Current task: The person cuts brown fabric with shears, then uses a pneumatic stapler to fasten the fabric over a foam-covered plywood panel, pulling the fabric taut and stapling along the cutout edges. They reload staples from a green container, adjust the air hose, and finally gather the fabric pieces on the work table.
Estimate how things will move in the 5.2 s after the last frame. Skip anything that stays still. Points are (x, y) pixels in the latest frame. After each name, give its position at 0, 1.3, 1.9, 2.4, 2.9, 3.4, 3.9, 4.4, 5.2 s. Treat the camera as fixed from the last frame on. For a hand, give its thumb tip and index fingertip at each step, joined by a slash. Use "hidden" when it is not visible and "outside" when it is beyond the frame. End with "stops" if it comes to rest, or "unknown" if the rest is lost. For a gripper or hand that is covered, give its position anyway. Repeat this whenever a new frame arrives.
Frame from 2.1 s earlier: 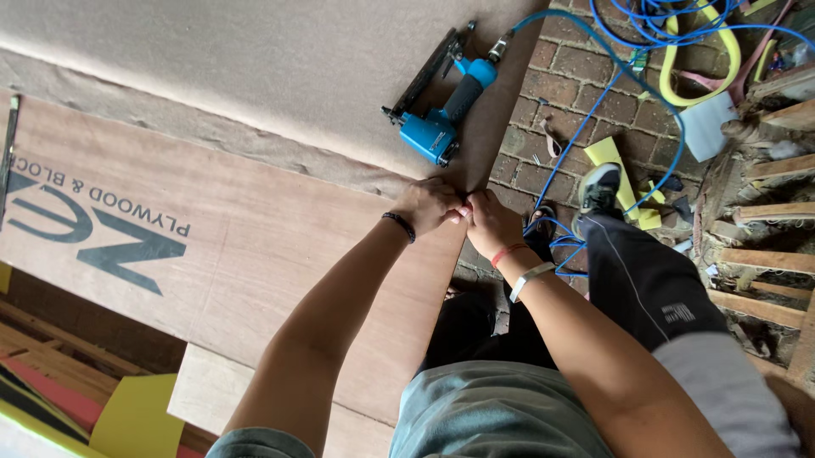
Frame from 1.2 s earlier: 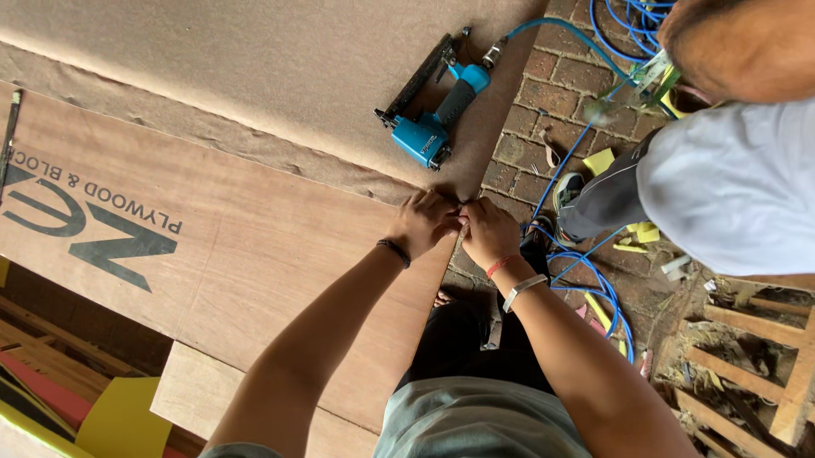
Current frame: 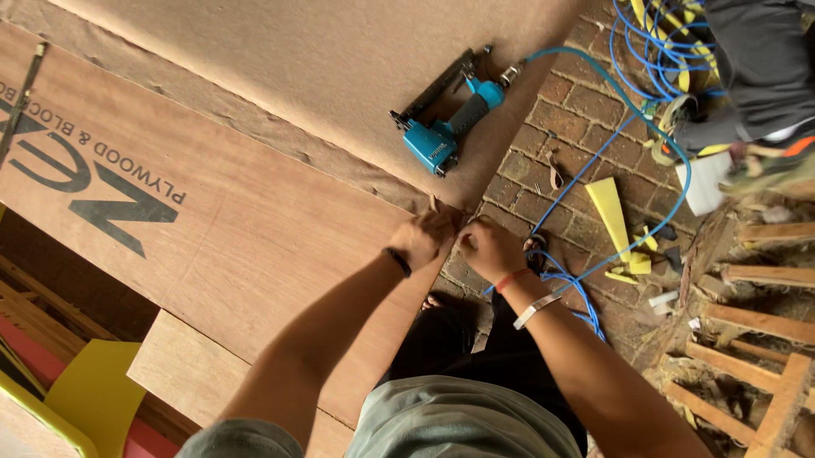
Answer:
blue pneumatic stapler: (447, 117) (491, 238) (479, 239) (453, 240) (556, 154) (647, 45) outside outside outside
left hand: (444, 235)/(456, 224) (439, 260)/(445, 237) (359, 303)/(363, 287) (330, 324)/(335, 307) (415, 246)/(421, 232) (486, 169)/(457, 151) (522, 48)/(482, 18) outside outside
right hand: (462, 230)/(463, 229) (503, 252)/(508, 245) (479, 256)/(485, 243) (445, 253)/(448, 252) (557, 173)/(545, 159) (641, 59)/(630, 55) outside outside outside

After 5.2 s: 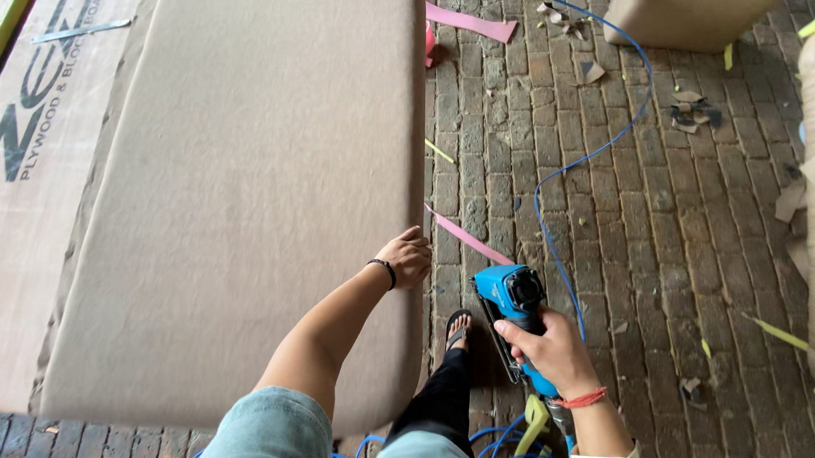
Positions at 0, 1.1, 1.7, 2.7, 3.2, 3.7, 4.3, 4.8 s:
blue pneumatic stapler: (521, 321) (539, 213) hidden (167, 229) (262, 104) outside outside outside
left hand: (433, 269)/(422, 270) (421, 182)/(412, 154) outside (164, 265)/(142, 252) (236, 116)/(218, 89) (313, 146)/(277, 166) (278, 37)/(245, 51) outside/(245, 5)
right hand: (502, 326)/(511, 333) (525, 219)/(529, 222) (565, 272)/(568, 276) (278, 182)/(277, 194) (258, 92)/(257, 101) outside outside outside

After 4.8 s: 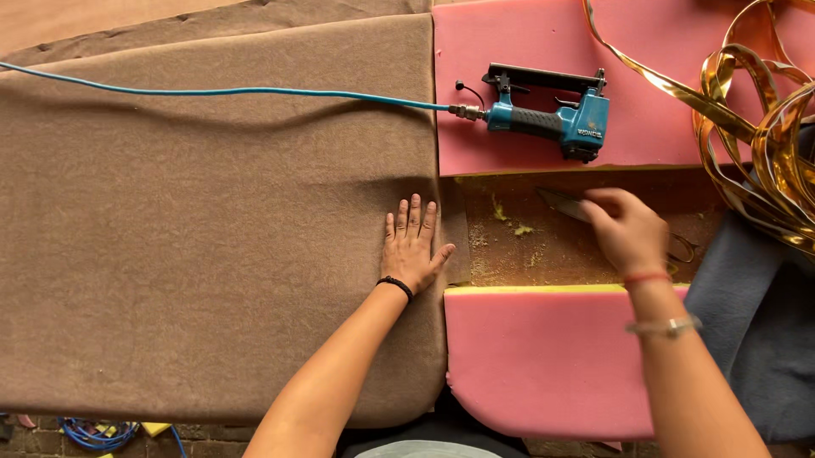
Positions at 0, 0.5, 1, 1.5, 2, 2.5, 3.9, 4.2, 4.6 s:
metal tailor's shears: (599, 219) (612, 216) (583, 231) (503, 226) (460, 229) (401, 226) (238, 230) (197, 230) (166, 241)
left hand: (452, 245)/(431, 202) (446, 250)/(424, 208) (449, 262)/(420, 225) (437, 265)/(421, 245) (437, 262)/(420, 245) (437, 259)/(425, 252) (174, 229)/(138, 200) (171, 226)/(137, 198) (178, 230)/(145, 200)
right hand: (590, 206)/(595, 198) (640, 258)/(650, 248) (618, 260)/(620, 244) (538, 249)/(538, 231) (496, 259)/(496, 235) (451, 248)/(471, 229) (309, 258)/(337, 244) (274, 253)/(303, 238) (244, 271)/(271, 256)

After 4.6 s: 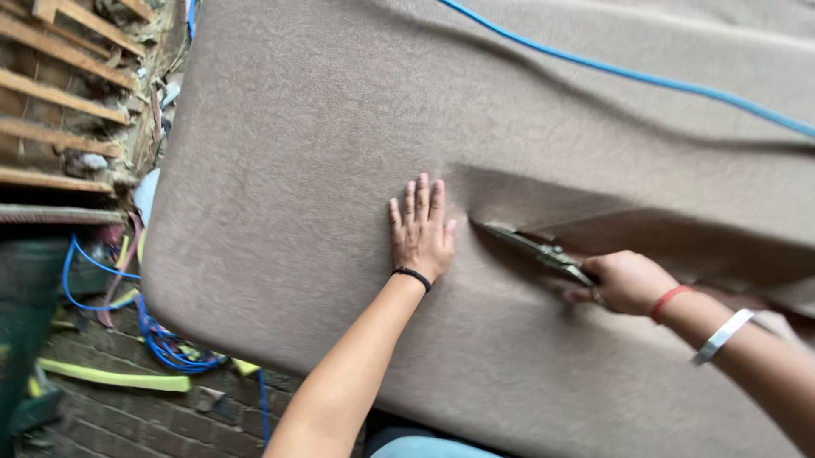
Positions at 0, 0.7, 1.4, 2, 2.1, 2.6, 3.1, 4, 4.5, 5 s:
metal tailor's shears: (548, 254) (514, 274) (488, 263) (488, 253) (499, 257) (550, 209) (525, 214) (547, 231) (568, 261) (571, 274)
left hand: (455, 217)/(435, 173) (450, 198)/(434, 122) (448, 201)/(431, 125) (447, 199)/(434, 125) (452, 200)/(434, 124) (435, 267)/(419, 187) (428, 267)/(419, 185) (430, 260)/(417, 193) (440, 196)/(434, 150) (465, 174)/(469, 129)
right hand: (561, 297)/(580, 284) (511, 318)/(538, 330) (479, 301)/(499, 316) (478, 293)/(496, 309) (493, 295)/(510, 308) (593, 239)/(599, 205) (569, 236)/(580, 207) (578, 243)/(595, 243) (599, 282)/(600, 264) (470, 203)/(472, 187)

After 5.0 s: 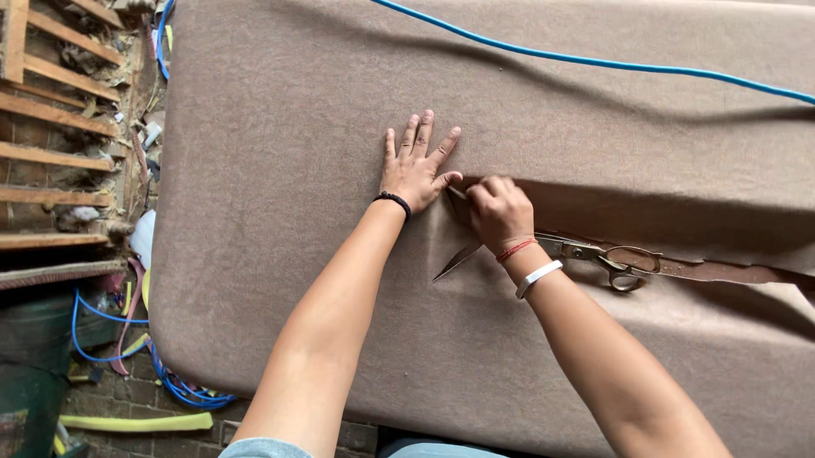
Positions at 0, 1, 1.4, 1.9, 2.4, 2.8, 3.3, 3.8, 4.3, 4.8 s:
metal tailor's shears: (579, 252) (579, 252) (570, 270) (544, 171) (582, 137) stops
left hand: (459, 175)/(456, 130) (458, 197)/(482, 135) (578, 281)/(582, 240) (555, 173)/(563, 167) outside outside (814, 248)/outside (814, 242)/outside outside outside
right hand: (468, 203)/(468, 187) (697, 234)/(703, 226) outside outside outside outside outside outside outside (806, 251)/(807, 254)

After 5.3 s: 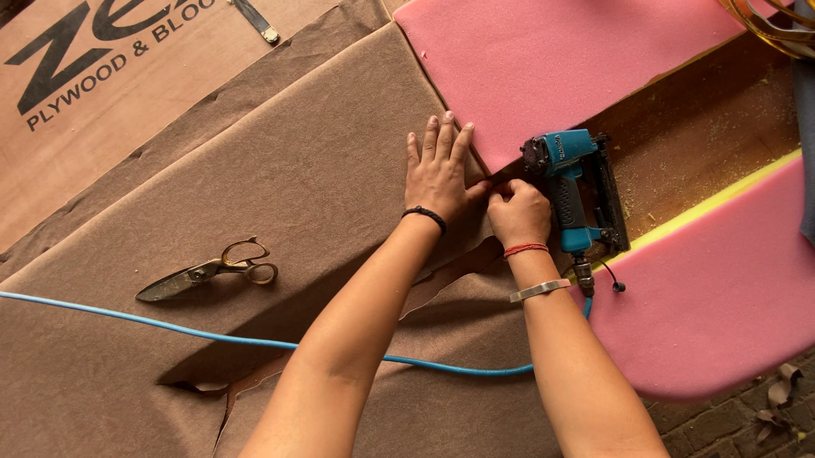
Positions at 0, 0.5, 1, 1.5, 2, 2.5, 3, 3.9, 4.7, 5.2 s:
blue pneumatic stapler: (576, 191) (576, 177) (582, 183) (542, 212) (543, 208) (528, 219) (499, 225) (489, 239) (457, 247) (436, 252)
left hand: (487, 187)/(466, 122) (494, 177)/(470, 124) (510, 245)/(503, 195) (512, 252)/(509, 203) (441, 183)/(425, 136) (429, 203)/(470, 175) (431, 199)/(461, 159) (394, 234)/(423, 215) (386, 219)/(383, 177) (361, 241)/(390, 210)
right hand: (495, 191)/(498, 190) (548, 217)/(591, 186) (559, 198)/(602, 163) (526, 219)/(533, 221) (525, 212)/(524, 209) (510, 223)/(511, 220) (481, 231)/(485, 231) (468, 247)/(473, 244) (434, 250)/(440, 251) (416, 260)/(420, 257)

